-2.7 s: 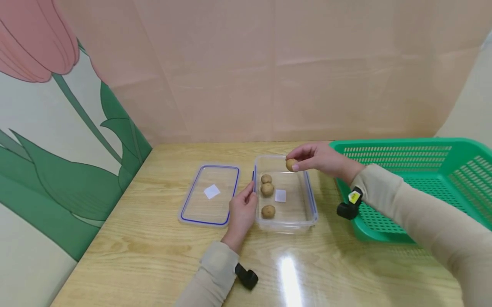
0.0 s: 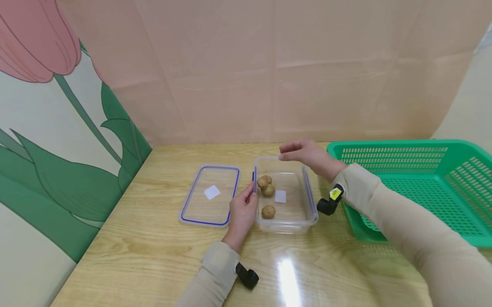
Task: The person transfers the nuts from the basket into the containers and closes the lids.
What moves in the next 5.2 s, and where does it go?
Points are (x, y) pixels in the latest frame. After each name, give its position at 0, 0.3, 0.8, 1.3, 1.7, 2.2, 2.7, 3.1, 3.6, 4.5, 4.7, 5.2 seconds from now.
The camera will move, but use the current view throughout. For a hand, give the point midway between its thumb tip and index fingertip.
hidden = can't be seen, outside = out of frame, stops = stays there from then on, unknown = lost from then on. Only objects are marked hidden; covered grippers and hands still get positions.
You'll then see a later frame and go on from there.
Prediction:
brown walnut: (350, 183) (350, 183) (350, 183) (350, 183) (350, 183) (350, 184) (349, 182) (348, 174) (350, 162) (342, 151) (335, 151) (321, 148)
right hand: (289, 154) (305, 151) (337, 148) (354, 165) (354, 177) (354, 184) (353, 182) (352, 174) (357, 160) (348, 150) (342, 150) (328, 146)

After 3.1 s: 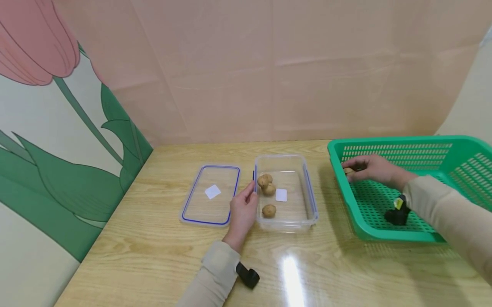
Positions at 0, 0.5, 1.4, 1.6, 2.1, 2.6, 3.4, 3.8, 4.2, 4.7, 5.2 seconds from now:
brown walnut: (349, 172) (351, 160) (343, 149) (336, 149) (321, 147) (300, 153) (268, 180) (265, 192) (265, 199) stops
right hand: (354, 172) (358, 158) (349, 148) (343, 148) (328, 144) (308, 150) (274, 177) (270, 193) (270, 202) (268, 185) (280, 162)

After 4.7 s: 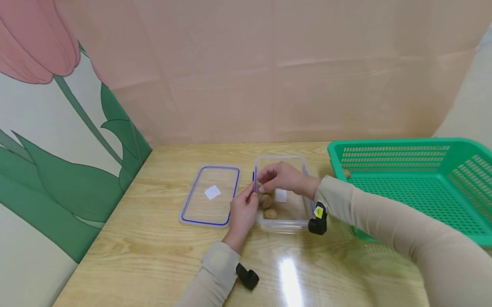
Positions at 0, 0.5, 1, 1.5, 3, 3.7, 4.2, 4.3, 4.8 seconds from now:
brown walnut: (347, 174) (347, 174) (347, 174) (347, 174) (346, 174) (347, 172) (353, 155) (354, 151) (348, 137)
right hand: (268, 185) (280, 162) (314, 150) (344, 147) (352, 173) (352, 171) (359, 154) (360, 150) (357, 135)

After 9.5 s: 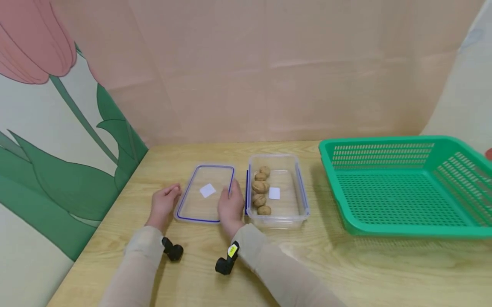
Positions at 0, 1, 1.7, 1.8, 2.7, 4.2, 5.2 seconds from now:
clear plastic lid with blue seal: (206, 194) (196, 195) (235, 178) (248, 179) (272, 159) (279, 157) (276, 182)
left hand: (186, 185) (178, 191) (213, 174) (226, 174) (246, 163) (242, 159) (253, 182)
right hand: (239, 184) (232, 186) (274, 171) (287, 172) (314, 162) (318, 161) (318, 187)

